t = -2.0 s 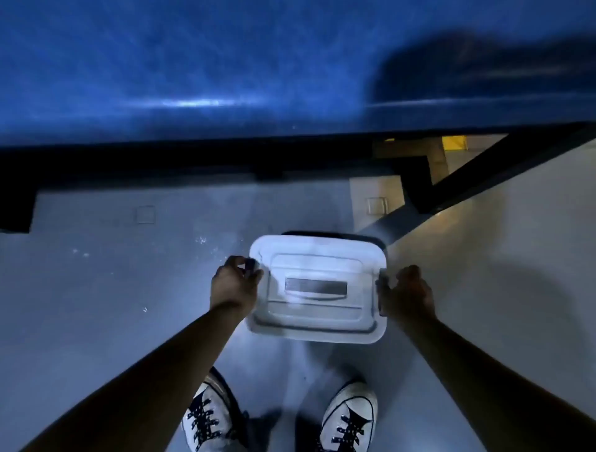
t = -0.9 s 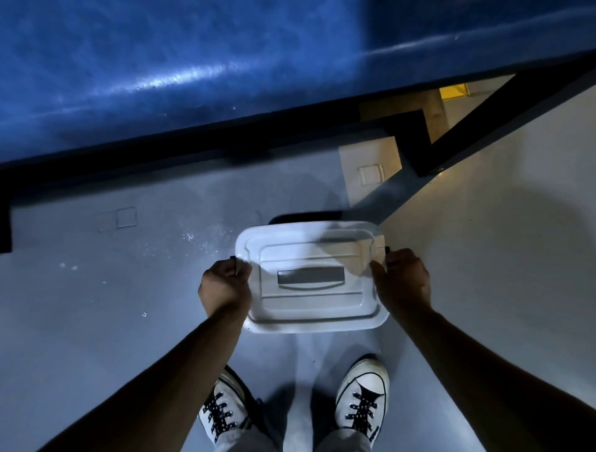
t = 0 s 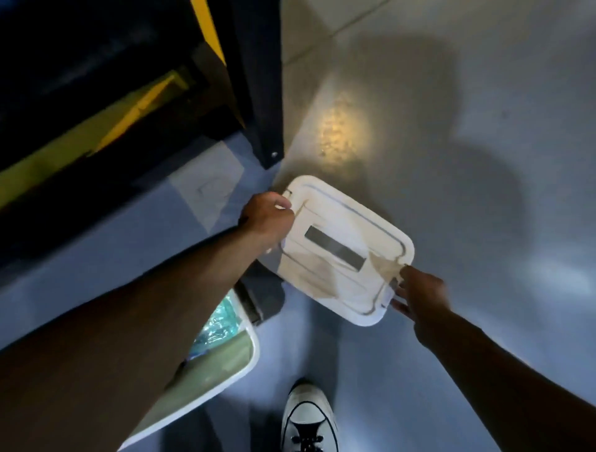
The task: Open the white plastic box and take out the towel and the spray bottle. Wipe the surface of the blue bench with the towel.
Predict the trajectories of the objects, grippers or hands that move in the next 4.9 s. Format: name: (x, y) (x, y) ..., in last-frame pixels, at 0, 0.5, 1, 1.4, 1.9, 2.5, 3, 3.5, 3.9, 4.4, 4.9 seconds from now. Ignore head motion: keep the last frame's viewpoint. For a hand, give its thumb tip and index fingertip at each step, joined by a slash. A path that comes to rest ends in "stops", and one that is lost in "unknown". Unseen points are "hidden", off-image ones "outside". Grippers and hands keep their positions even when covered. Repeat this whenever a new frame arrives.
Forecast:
white plastic box lid: (335, 249) (334, 257) (334, 257) (334, 257) (334, 257) (334, 257) (334, 257) (334, 257) (336, 258) (336, 245) (158, 334)
dark blue towel: (150, 353) (150, 353) (150, 353) (150, 353) (176, 331) (274, 400) (301, 367) (290, 374) stops
teal spray bottle: (216, 326) (216, 326) (216, 326) (216, 326) (223, 317) (344, 341) (354, 366) stops
left hand: (284, 216)/(292, 208) (254, 241)/(259, 232) (95, 378)/(100, 365) (99, 388)/(99, 363) (172, 352)/(160, 321) (260, 437)/(251, 407) (294, 391)/(282, 361) (322, 286)/(319, 275) (288, 239)/(271, 220) (250, 220)/(242, 209) (70, 357)/(55, 351)
right hand: (401, 275)/(397, 277) (356, 298)/(353, 290) (190, 358)/(181, 326) (193, 359)/(180, 315) (188, 355)/(186, 310) (308, 400)/(350, 330) (342, 394)/(361, 358) (417, 405)/(404, 375) (390, 296)/(383, 297) (407, 284)/(409, 295) (261, 311)/(267, 312)

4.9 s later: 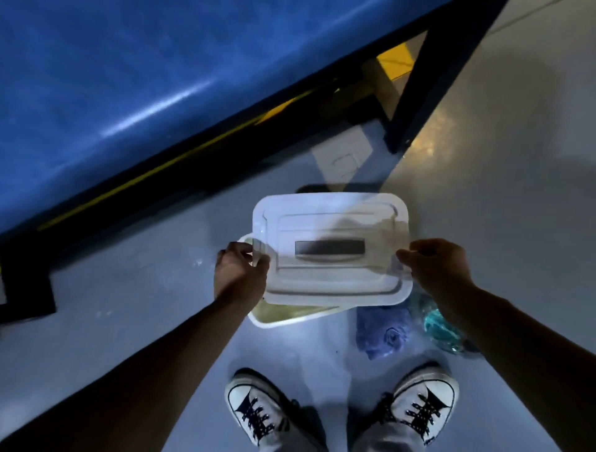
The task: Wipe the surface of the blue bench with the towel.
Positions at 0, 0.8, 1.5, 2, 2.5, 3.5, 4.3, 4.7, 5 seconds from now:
white plastic box lid: (331, 249) (302, 270) (305, 250) stops
dark blue towel: (383, 331) (383, 331) (383, 331) (389, 352) (58, 376) outside outside outside outside
left hand: (264, 253)/(251, 248) (244, 292)/(239, 289) (260, 322)/(262, 322) (224, 344)/(229, 352) outside outside outside outside outside
right hand: (397, 255)/(403, 256) (362, 265)/(372, 257) (379, 331)/(388, 314) (385, 368)/(391, 339) (2, 428)/outside outside outside outside outside

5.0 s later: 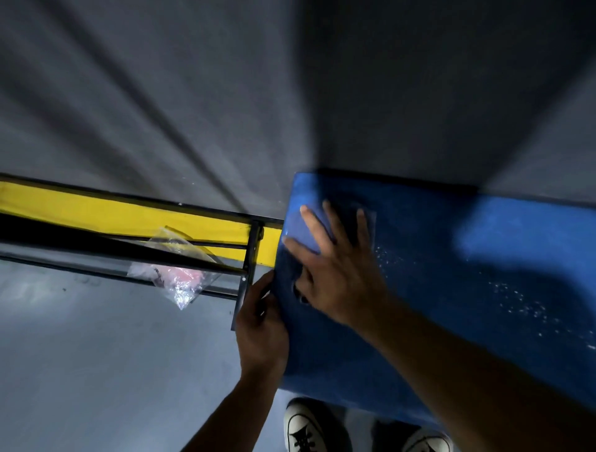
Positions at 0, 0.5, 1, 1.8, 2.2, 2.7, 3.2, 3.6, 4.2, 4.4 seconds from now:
dark blue towel: (331, 247) (358, 229) (419, 351) (447, 230) (516, 358) (530, 344) (539, 228) outside outside outside
left hand: (269, 294)/(275, 272) (269, 298)/(273, 273) (297, 288)/(291, 263) (345, 295)/(339, 266) (365, 300)/(346, 270) (425, 314)/(408, 280) (429, 312)/(411, 281) (440, 319)/(413, 281) (522, 334)/(492, 295) (532, 335)/(495, 293)
right hand: (305, 278)/(294, 242) (326, 247)/(332, 213) (386, 398)/(381, 349) (412, 268)/(416, 213) (485, 399)/(466, 332) (515, 380)/(473, 337) (508, 254)/(494, 206) (543, 353)/(553, 302) outside/(588, 366) outside/(591, 275)

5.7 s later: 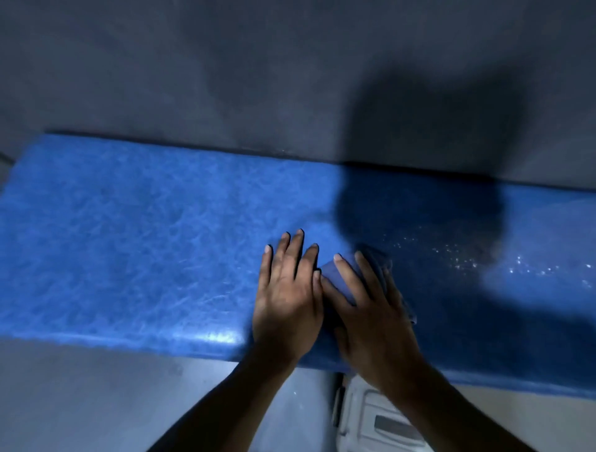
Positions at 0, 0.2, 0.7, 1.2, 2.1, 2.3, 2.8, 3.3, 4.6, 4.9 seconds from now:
dark blue towel: (363, 289) (369, 226) (397, 226) (440, 317) (464, 214) (481, 249) (536, 327) (524, 223) outside outside
left hand: (310, 271)/(308, 247) (312, 275)/(309, 247) (311, 277)/(308, 247) (362, 295)/(352, 257) (402, 301)/(383, 262) (413, 306)/(394, 266) (502, 317)/(475, 273) (495, 318)/(471, 274) (587, 333)/(562, 285) (578, 330)/(561, 284)
right hand: (337, 318)/(323, 277) (360, 255)/(344, 215) (374, 236)/(381, 204) (437, 351)/(427, 305) (468, 241)/(455, 201) (490, 280)/(476, 234) (560, 369)/(533, 318) (533, 242)/(524, 208) outside outside

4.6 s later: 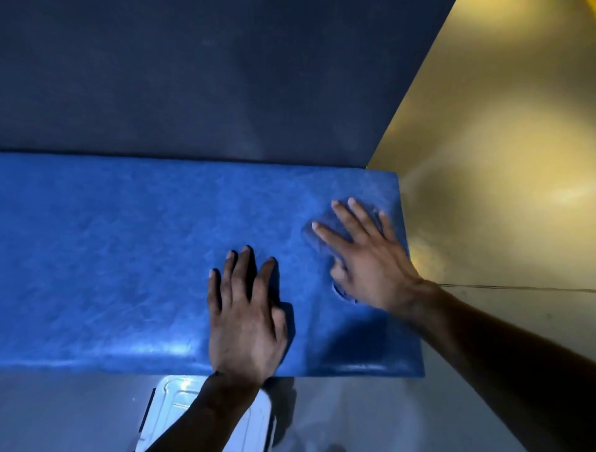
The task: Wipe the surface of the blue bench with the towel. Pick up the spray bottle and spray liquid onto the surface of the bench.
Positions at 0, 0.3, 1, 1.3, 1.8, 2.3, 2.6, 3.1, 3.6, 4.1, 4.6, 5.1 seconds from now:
dark blue towel: (349, 250) (369, 197) (383, 336) (403, 390) outside (201, 430) (194, 427) stops
left hand: (272, 310)/(265, 263) (272, 307)/(264, 262) (273, 310)/(264, 265) (270, 314)/(265, 277) outside (184, 449)/(186, 431) outside outside outside unknown
right hand: (340, 264)/(322, 224) (346, 194)/(366, 169) (365, 350)/(397, 310) (395, 425)/(415, 371) outside/(237, 450) (190, 451)/(190, 447) outside outside outside unknown

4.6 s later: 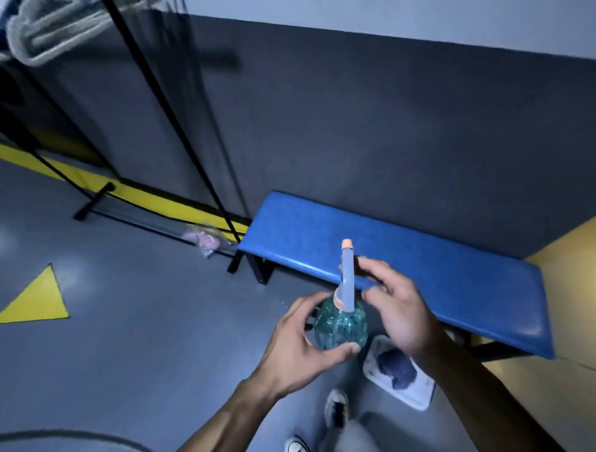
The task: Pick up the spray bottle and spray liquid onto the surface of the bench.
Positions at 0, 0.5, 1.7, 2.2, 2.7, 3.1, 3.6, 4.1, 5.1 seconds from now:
teal spray bottle: (341, 317) (261, 265) (258, 289) (274, 306) (306, 312) (330, 317) (358, 337) (399, 353) (460, 389)
left hand: (356, 349)/(339, 296) (231, 228)/(245, 230) (240, 252)/(249, 264) (259, 270)/(266, 280) (295, 273)/(302, 281) (321, 281)/(330, 288) (359, 300)/(361, 312) (409, 315)/(406, 330) (477, 349)/(469, 360)
right hand: (364, 290)/(345, 263) (225, 208)/(232, 197) (245, 222)/(243, 234) (267, 236)/(266, 247) (310, 247)/(308, 256) (338, 256)/(338, 261) (373, 274)/(373, 287) (420, 294)/(416, 302) (512, 329)/(497, 341)

